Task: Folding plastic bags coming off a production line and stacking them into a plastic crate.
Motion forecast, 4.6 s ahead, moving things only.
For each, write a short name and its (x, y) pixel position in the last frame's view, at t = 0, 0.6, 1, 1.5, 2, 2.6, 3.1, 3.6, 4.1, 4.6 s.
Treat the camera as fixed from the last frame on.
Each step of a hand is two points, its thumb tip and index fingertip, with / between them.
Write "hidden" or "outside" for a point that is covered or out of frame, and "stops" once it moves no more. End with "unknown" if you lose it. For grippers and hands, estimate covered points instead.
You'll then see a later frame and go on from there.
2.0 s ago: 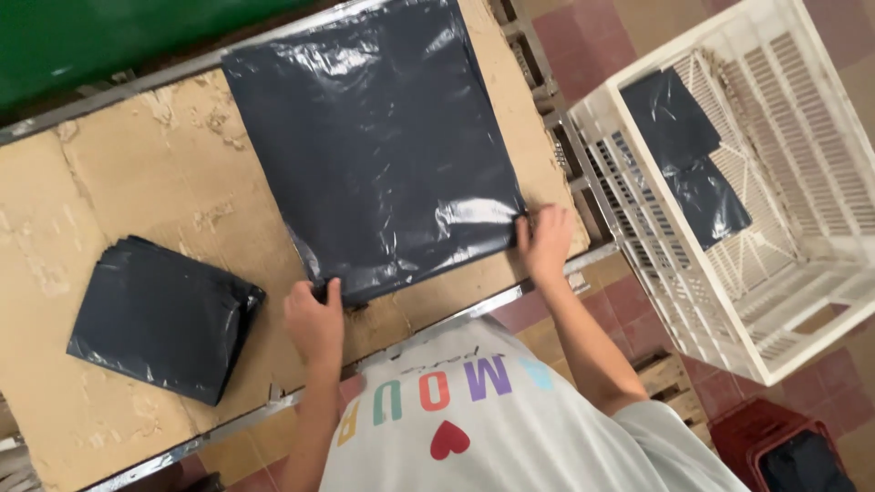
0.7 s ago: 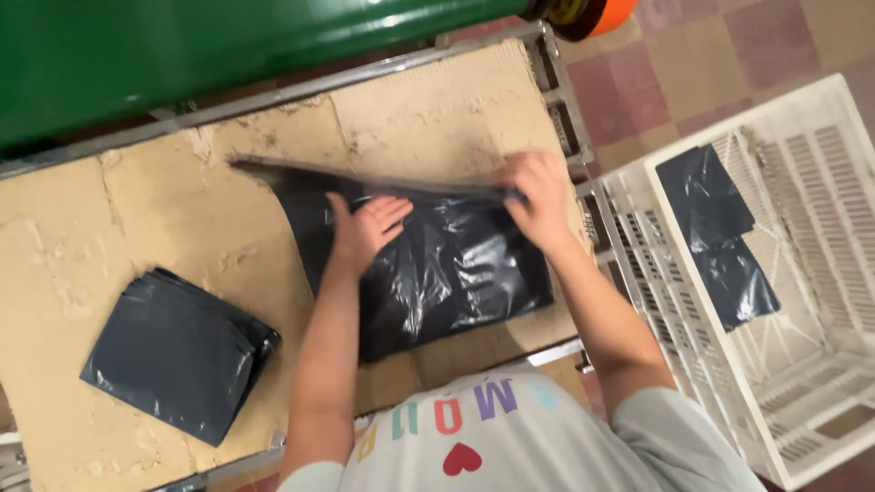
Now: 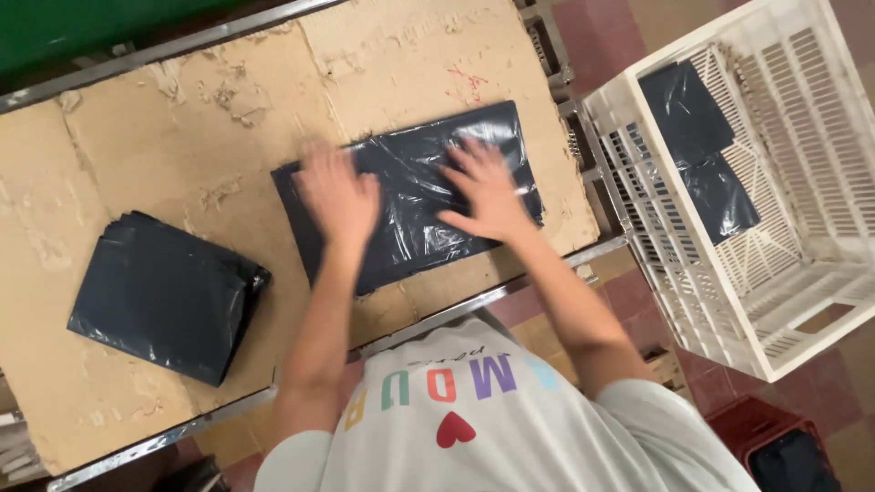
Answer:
black plastic bag: (407, 195) (408, 201) (435, 211) (460, 190) (456, 213) (172, 283) (193, 289) (286, 278) (683, 190) (681, 192)
black plastic bag: (167, 297) (167, 297) (167, 297) (167, 297) (167, 297) (167, 297) (180, 310) (282, 295) (676, 198) hidden
left hand: (368, 179)/(344, 155) (373, 298)/(353, 257) (433, 264)/(423, 269) (396, 185)/(379, 194) (411, 226)/(396, 221) (79, 276)/(59, 277) (150, 261)/(120, 252) (252, 258)/(203, 219) (571, 234)/(569, 233) (509, 242)/(508, 245)
right hand: (431, 220)/(438, 176) (441, 194)/(453, 149) (439, 299)/(428, 281) (497, 228)/(493, 244) (474, 230)/(479, 212) (228, 300)/(236, 284) (220, 298)/(242, 259) (324, 271)/(323, 246) (733, 212)/(737, 213) (696, 222)/(694, 221)

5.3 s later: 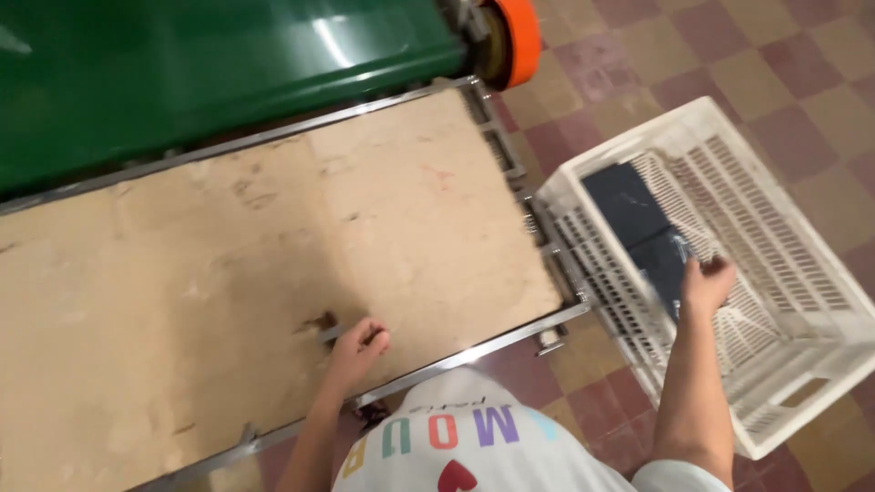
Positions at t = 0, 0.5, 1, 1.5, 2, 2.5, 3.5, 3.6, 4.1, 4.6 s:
left hand: (384, 340)/(386, 342) (222, 289)/(224, 288) (159, 200)/(166, 207) (103, 187)/(134, 180) (92, 292)/(105, 279) (38, 433)/(54, 416) (97, 393)/(96, 382) (98, 391)/(96, 382) (94, 390)/(84, 391) (113, 399)/(107, 408)
right hand: (689, 261)/(712, 261) (400, 205)/(406, 200) (348, 157)/(348, 160) (343, 101)/(340, 120) (353, 279)/(355, 278) (256, 344)/(264, 335) (288, 288)/(304, 274) (283, 290)/(302, 278) (290, 283)/(294, 280) (307, 293)/(311, 288)

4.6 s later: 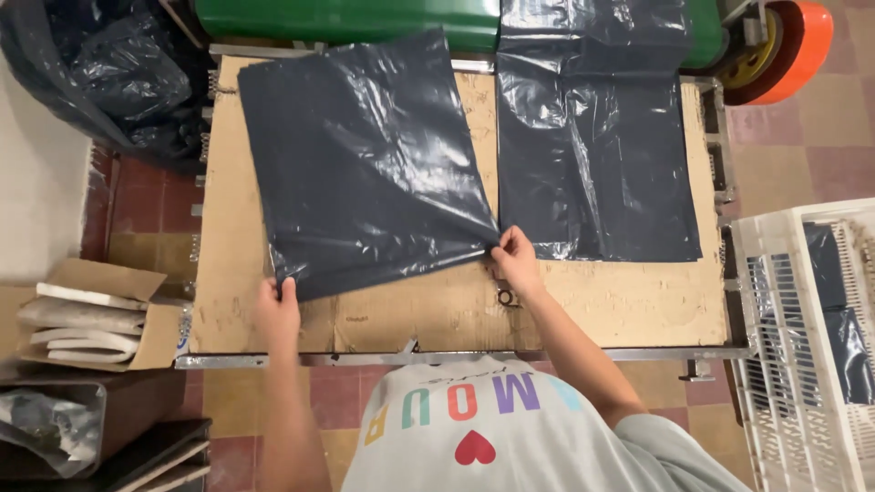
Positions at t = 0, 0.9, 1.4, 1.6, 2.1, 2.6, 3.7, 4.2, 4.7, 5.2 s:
black plastic bag: (366, 167) (377, 177) (376, 207) (379, 239) (384, 253) (389, 258) (365, 259) (352, 262) stops
black plastic bag: (595, 130) (595, 130) (595, 130) (595, 130) (595, 130) (595, 130) (595, 130) (591, 133) (582, 126) (629, 148)
left hand: (292, 277)/(279, 281) (412, 229)/(391, 193) (297, 171)/(347, 180) (251, 198)/(297, 203) (363, 228)/(336, 205) (362, 320)/(326, 280) (315, 250)/(300, 244) (576, 265)/(581, 215) (585, 278)/(588, 227) (528, 279)/(546, 257)
right hand: (494, 249)/(501, 246) (423, 116)/(439, 58) (444, 163)/(445, 158) (476, 244)/(463, 242) (413, 273)/(412, 228) (455, 248)/(473, 206) (533, 290)/(518, 288) (663, 220)/(680, 224) (657, 213)/(672, 213) (770, 244)/(761, 225)

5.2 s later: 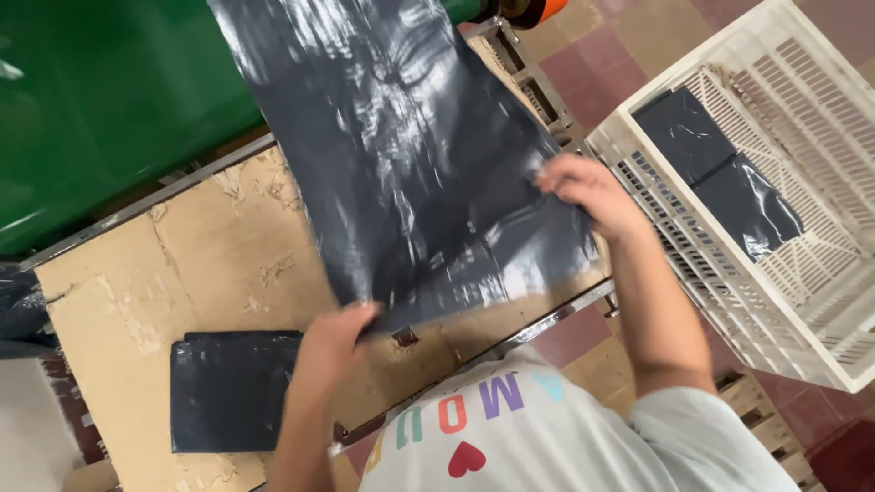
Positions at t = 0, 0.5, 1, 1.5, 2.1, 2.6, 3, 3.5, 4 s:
black plastic bag: (410, 157) (417, 226) (403, 206) (401, 198) (406, 213) (433, 243) (435, 246) (429, 243) (463, 255)
left hand: (370, 342)/(379, 309) (306, 301)/(317, 267) (311, 197)/(297, 199) (299, 185)/(284, 192) (348, 187)/(386, 184) (317, 240)/(337, 240) (447, 255)/(427, 226) (404, 339)/(395, 319) (428, 235)/(439, 255)
right hand: (560, 193)/(543, 179) (611, 207)/(572, 190) (453, 107)/(462, 101) (436, 104)/(463, 83) (432, 120)/(434, 109) (526, 217)/(511, 218) (407, 241)/(399, 213) (463, 271)/(455, 238) (500, 305)/(492, 305)

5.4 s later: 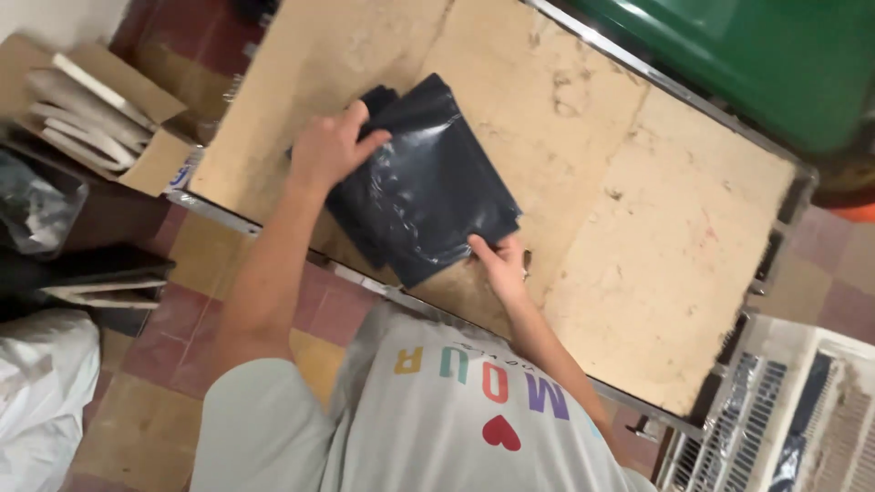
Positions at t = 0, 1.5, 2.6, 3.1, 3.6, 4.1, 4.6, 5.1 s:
black plastic bag: (362, 205) (778, 360) hidden hidden hidden hidden hidden hidden
black plastic bag: (431, 180) (755, 341) (816, 382) stops
left hand: (390, 141)/(360, 126) (697, 344)/(694, 327) (586, 294)/(576, 292) (473, 244)/(471, 240) (452, 177)/(449, 179) (453, 160)/(448, 158) (472, 85)/(470, 85) (511, 17)/(508, 26)
right hand: (475, 242)/(478, 237) (802, 439)/(799, 441) (807, 400)/(824, 415) (614, 236)/(650, 231) (607, 224)/(644, 221) (606, 222)/(641, 221) (627, 189)/(641, 191) (675, 123)/(669, 125)

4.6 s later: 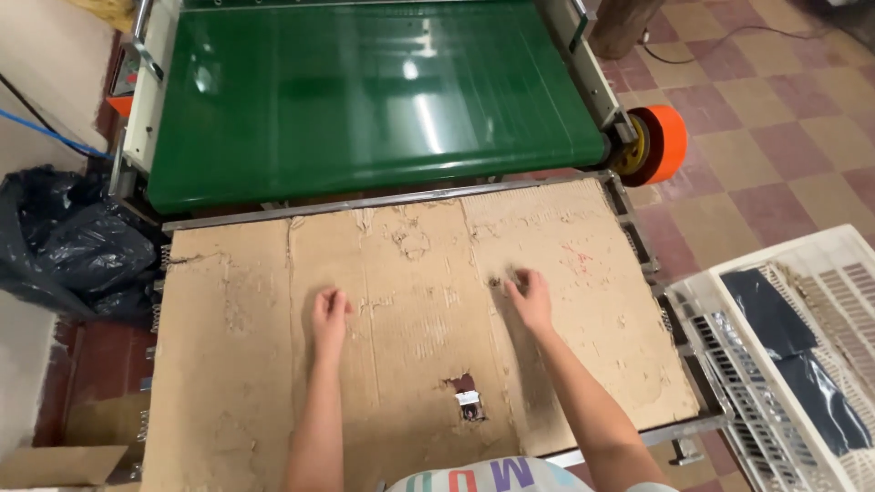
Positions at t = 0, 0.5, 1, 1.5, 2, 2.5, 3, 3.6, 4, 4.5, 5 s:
black plastic bag: hidden outside outside (321, 84) (291, 265) (282, 302) (292, 289) (259, 287) (269, 254) (256, 291) (241, 352)
black plastic bag: hidden hidden (474, 55) (496, 114) (515, 224) stops
left hand: (342, 294)/(340, 293) (339, 234)/(341, 239) (319, 198)/(333, 203) (303, 218)/(306, 232) (344, 462)/(339, 477) (333, 284)/(334, 266) (305, 410)/(294, 402) (325, 351)/(325, 346) (264, 455)/(219, 456) (363, 366)/(327, 343) (359, 371)/(331, 352)
right hand: (504, 281)/(516, 273) (497, 219)/(497, 220) (487, 192)/(484, 197) (505, 204)/(504, 212) (426, 334)/(418, 339) (410, 379)/(424, 331) (408, 295)/(413, 289) (375, 268)/(392, 260) (387, 254)/(394, 255) (392, 270)/(413, 266) (386, 305)/(404, 302)

